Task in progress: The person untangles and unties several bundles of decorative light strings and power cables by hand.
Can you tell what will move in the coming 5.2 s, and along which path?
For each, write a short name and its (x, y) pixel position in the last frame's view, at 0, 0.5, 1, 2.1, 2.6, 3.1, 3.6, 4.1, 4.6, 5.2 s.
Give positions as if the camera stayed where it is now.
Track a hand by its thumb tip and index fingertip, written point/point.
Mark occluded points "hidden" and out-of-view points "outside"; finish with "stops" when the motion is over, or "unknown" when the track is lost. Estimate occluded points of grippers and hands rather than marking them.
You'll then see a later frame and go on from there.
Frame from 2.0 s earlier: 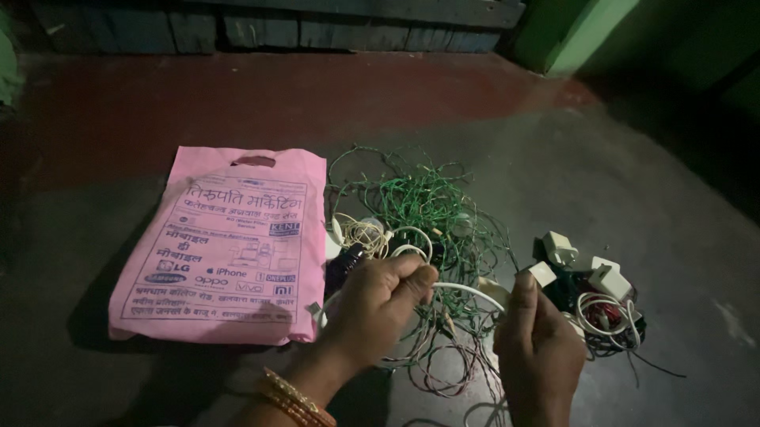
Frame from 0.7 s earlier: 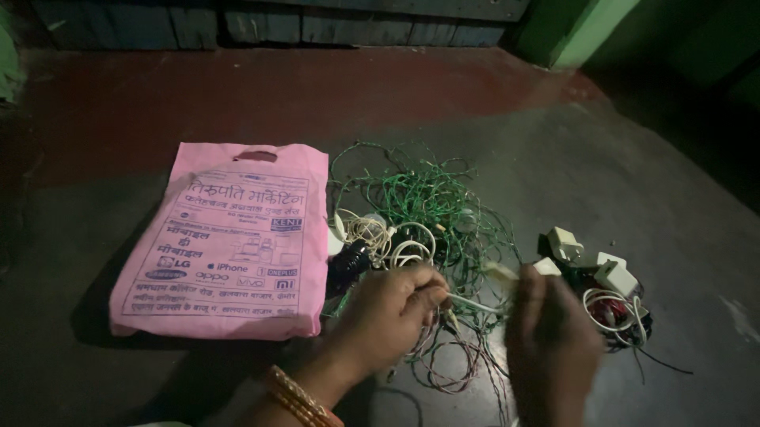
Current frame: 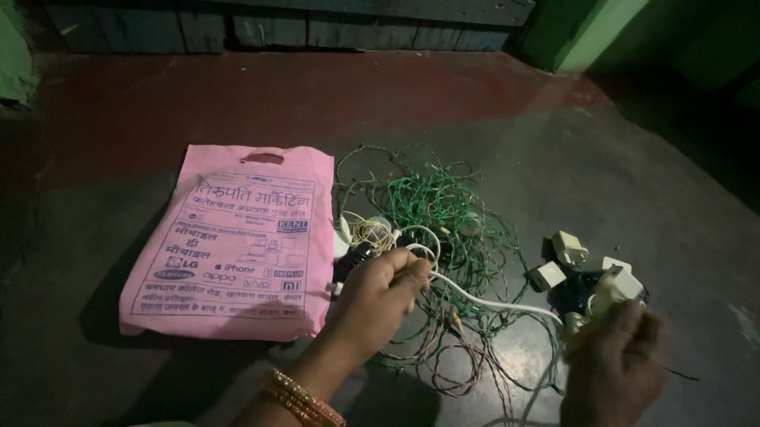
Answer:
white charging cable: (487, 304) (531, 350) (445, 352) outside outside (490, 259) (467, 226) (470, 260) (452, 265) (452, 266)
yellow and white cloth rag: (603, 299) (441, 266) (476, 252) (456, 234) (537, 195) (500, 229) (483, 205) (480, 228) (464, 238) (458, 245)
left hand: (428, 266)/(427, 288) (440, 316)/(458, 311) (461, 306)/(483, 274) (486, 283)/(486, 266) (543, 258)/(528, 239) (475, 264)/(472, 270) (438, 240)/(451, 229) (458, 272)/(466, 265) (444, 275)/(458, 258) (459, 268)/(459, 251)
right hand: (628, 306)/(610, 307) (477, 260)/(465, 256) (495, 283)/(497, 249) (523, 300)/(493, 262) (601, 277)/(592, 216) (527, 266)/(533, 229) (496, 234)/(501, 210) (492, 262)/(490, 244) (477, 268)/(468, 254) (478, 280)/(472, 262)

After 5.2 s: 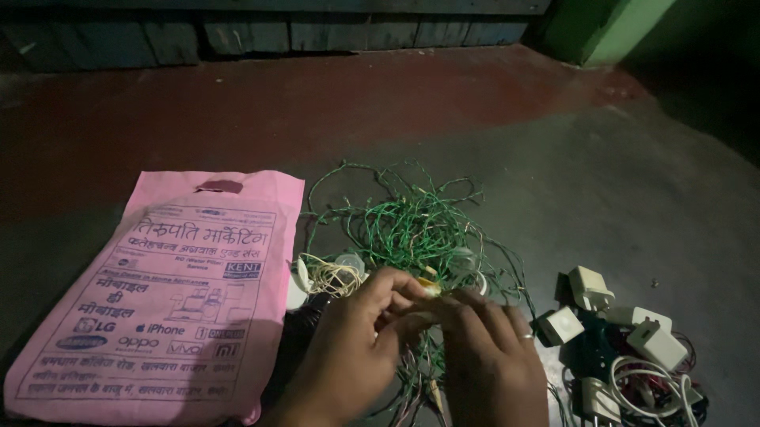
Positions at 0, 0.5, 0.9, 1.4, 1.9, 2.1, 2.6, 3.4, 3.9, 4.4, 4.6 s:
white charging cable: (418, 313) (473, 323) (422, 304) (372, 260) (431, 343) (452, 331) (482, 332) (390, 268) (370, 259) (414, 292) (414, 322)
yellow and white cloth rag: (429, 286) (486, 276) (442, 281) (462, 311) (447, 305) (467, 293) (508, 293) (450, 293) (451, 291) (446, 310) (439, 309)
left hand: (423, 318)/(425, 297) (436, 327)/(441, 328) (419, 311)/(422, 307) (383, 278)/(399, 287) (403, 357)/(417, 351) (422, 349)/(437, 349) (441, 324)/(443, 332) (373, 254)/(311, 208) (427, 303)/(431, 263) (391, 290)/(397, 268) (406, 302)/(424, 305)
right hand: (452, 329)/(445, 307) (502, 310)/(502, 288) (454, 316)/(445, 302) (477, 306)/(467, 292) (468, 307)/(468, 281) (490, 292)/(478, 291) (541, 294)/(514, 282) (455, 308)/(451, 307) (456, 305)/(471, 311) (462, 324)/(468, 315) (450, 327)/(459, 318)

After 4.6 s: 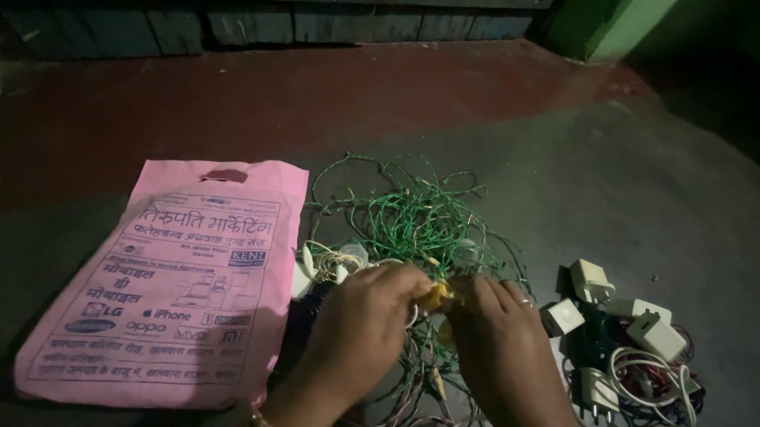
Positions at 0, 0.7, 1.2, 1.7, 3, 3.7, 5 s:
white charging cable: (416, 308) (422, 270) (448, 287) (450, 293) (407, 259) (414, 274) (350, 217)
yellow and white cloth rag: (439, 297) (459, 302) (463, 301) (453, 304) (459, 291) (468, 290) (453, 307)
left hand: (408, 288)/(425, 291) (374, 259)/(377, 278) (405, 292)/(423, 293) (429, 307)/(434, 309) (343, 254)/(374, 209) (420, 282)/(411, 283) (198, 206)/(229, 214)
right hand: (450, 314)/(459, 305) (481, 319)/(473, 290) (487, 307)/(484, 289) (476, 311)/(472, 282) (488, 307)/(490, 283) (493, 307)/(497, 297) (475, 317)/(474, 313)

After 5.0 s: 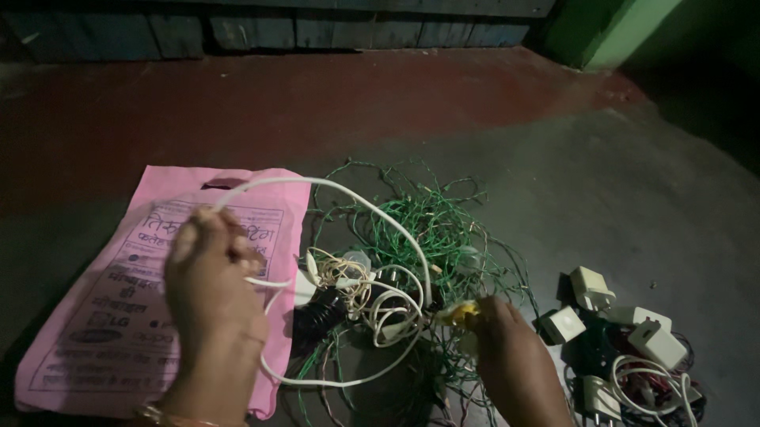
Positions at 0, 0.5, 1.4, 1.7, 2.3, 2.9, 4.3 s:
white charging cable: (356, 225) (410, 278) (393, 304) (355, 323) (434, 307) (373, 269) (431, 305)
yellow and white cloth rag: (463, 318) (464, 358) stops
left hand: (206, 216)/(236, 224) (343, 229)/(365, 259) (406, 280)/(420, 273) (435, 319)/(440, 315) (428, 306)/(432, 336) (318, 224)/(339, 241) (426, 342)/(432, 335)
right hand: (480, 325)/(479, 321) (450, 329)/(459, 281) (401, 381)/(392, 358) (445, 369)/(434, 352) (487, 305)/(468, 290) (374, 378)/(363, 379) (478, 295)/(440, 315)

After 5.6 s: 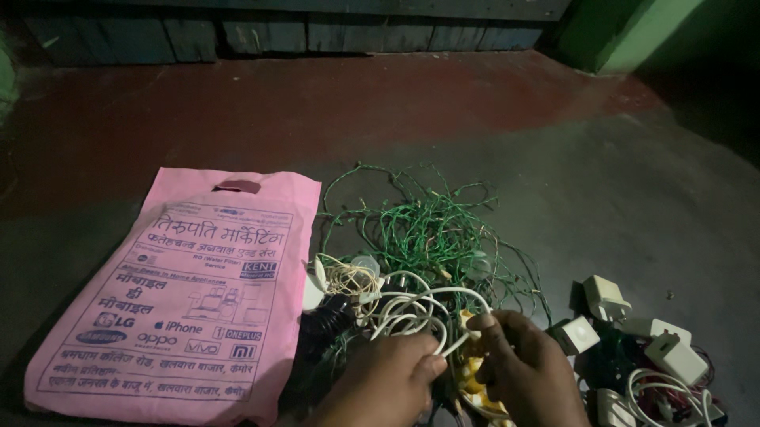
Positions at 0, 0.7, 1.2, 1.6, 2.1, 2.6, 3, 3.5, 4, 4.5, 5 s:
white charging cable: (439, 320) (411, 322) (395, 313) (387, 331) (422, 336) (394, 320) (379, 297) (381, 305) (383, 319) (394, 299) (401, 319)
yellow and white cloth rag: (475, 370) (475, 370) (475, 370) (475, 370) (475, 370) (475, 370) (475, 370) (475, 370) (479, 344) (483, 363) (483, 363)
left hand: (439, 365)/(428, 376) (404, 310)/(422, 323) (347, 282)/(355, 287) (346, 282)/(361, 299) (412, 371)/(394, 377) (375, 300)/(382, 304) (339, 273)/(366, 285) (335, 258)/(349, 281) (371, 270)/(379, 307) (346, 251)/(364, 281) (385, 279)/(393, 315)
right hand: (483, 313)/(473, 328) (430, 347)/(444, 335) (394, 397)/(402, 396) (443, 391)/(452, 389) (454, 347)/(450, 345) (399, 365)/(408, 324) (384, 384)/(388, 367) (429, 369)/(420, 348) (481, 396)/(478, 362) (437, 356)/(414, 349) (467, 324)/(459, 321)

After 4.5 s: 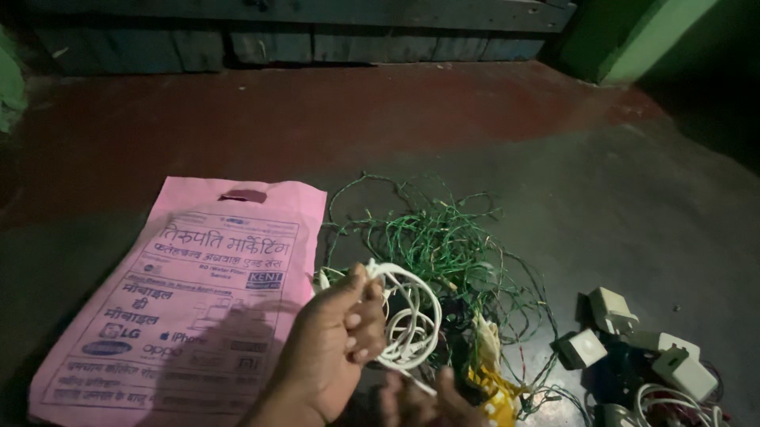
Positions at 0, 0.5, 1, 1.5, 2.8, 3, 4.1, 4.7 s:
white charging cable: (401, 314) (409, 335) (371, 309) (418, 337) (441, 398) (424, 383) (442, 374) (481, 376)
left hand: (355, 267)/(373, 297) (394, 295)/(400, 331) (328, 265)/(344, 288) (415, 303)/(418, 343) (446, 368)/(427, 412) (417, 326)/(422, 362) (443, 332)/(449, 353) (455, 321)/(469, 334)
right hand: (443, 372)/(420, 364) (475, 342)/(466, 337) (440, 367)/(428, 354) (447, 366)/(447, 368) (527, 339)/(514, 342) (488, 349)/(478, 335) (466, 357)/(490, 326) (507, 362)/(499, 338)

